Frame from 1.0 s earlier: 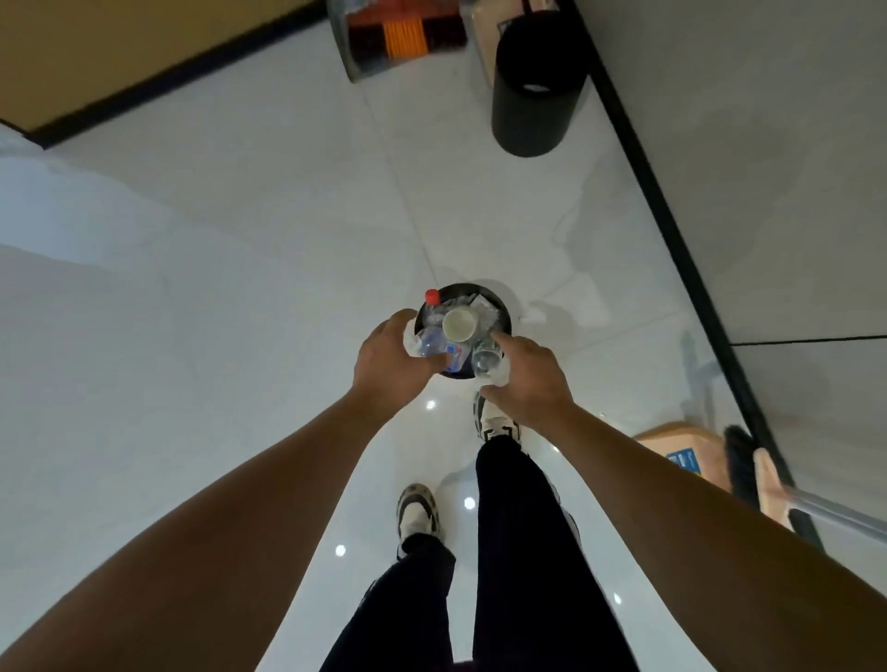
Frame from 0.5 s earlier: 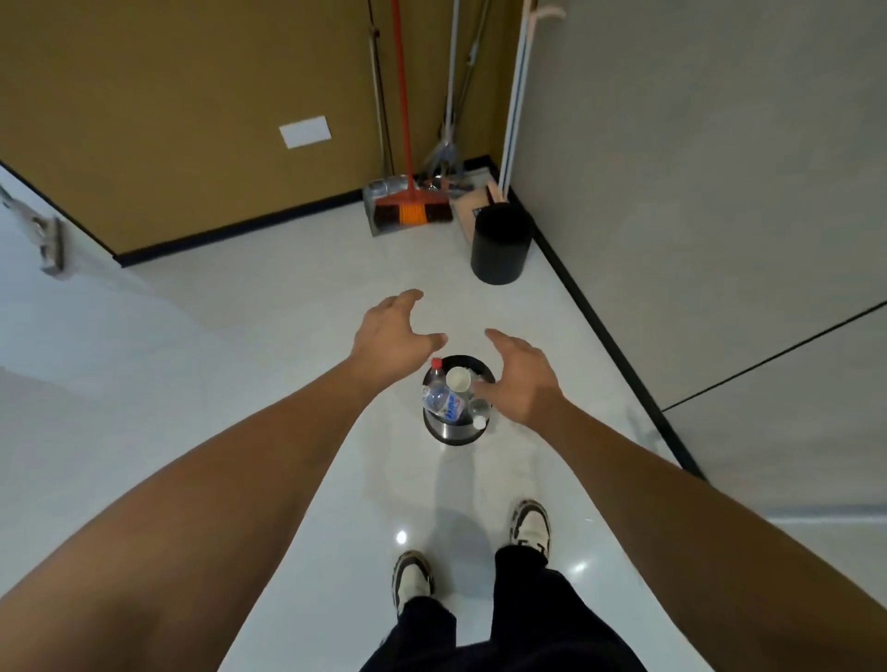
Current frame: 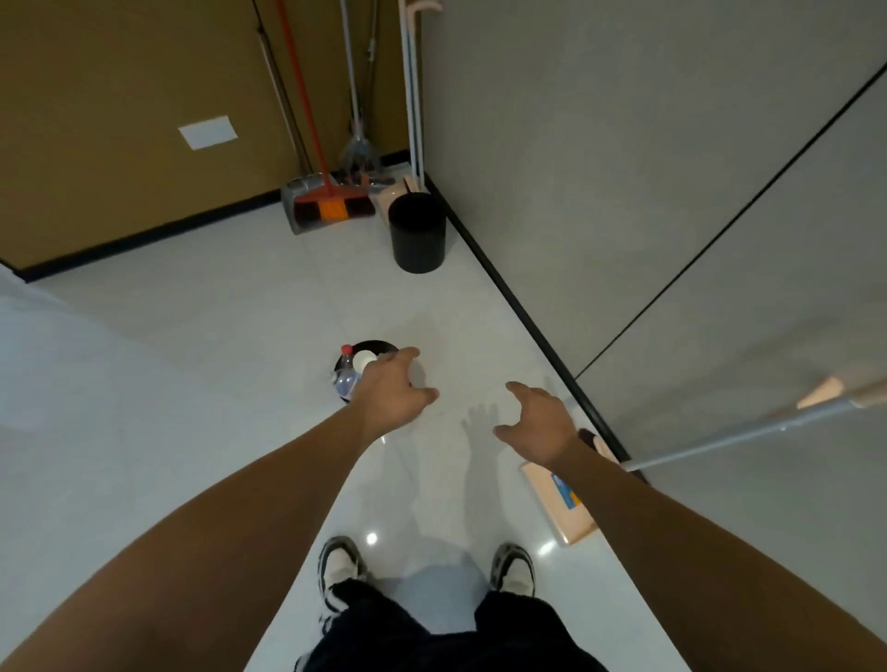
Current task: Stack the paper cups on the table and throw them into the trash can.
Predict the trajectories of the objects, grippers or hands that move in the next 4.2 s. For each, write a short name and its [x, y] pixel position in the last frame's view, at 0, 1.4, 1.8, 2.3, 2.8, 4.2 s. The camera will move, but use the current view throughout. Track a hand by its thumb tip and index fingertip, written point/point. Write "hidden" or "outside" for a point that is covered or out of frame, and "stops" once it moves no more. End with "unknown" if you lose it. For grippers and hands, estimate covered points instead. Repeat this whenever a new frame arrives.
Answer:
tiny scrap of litter: hidden hidden hidden hidden [427, 368] [401, 334]
left hand: [436, 390]/[418, 359] [400, 331]/[394, 323] [396, 329]/[389, 323] [394, 327]/[390, 321] [383, 324]/[378, 319] [357, 333]/[355, 334]
right hand: [495, 426]/[511, 383] [426, 380]/[432, 373] [423, 372]/[421, 376] [419, 372]/[419, 375] [424, 366]/[425, 367] [396, 335]/[393, 334]

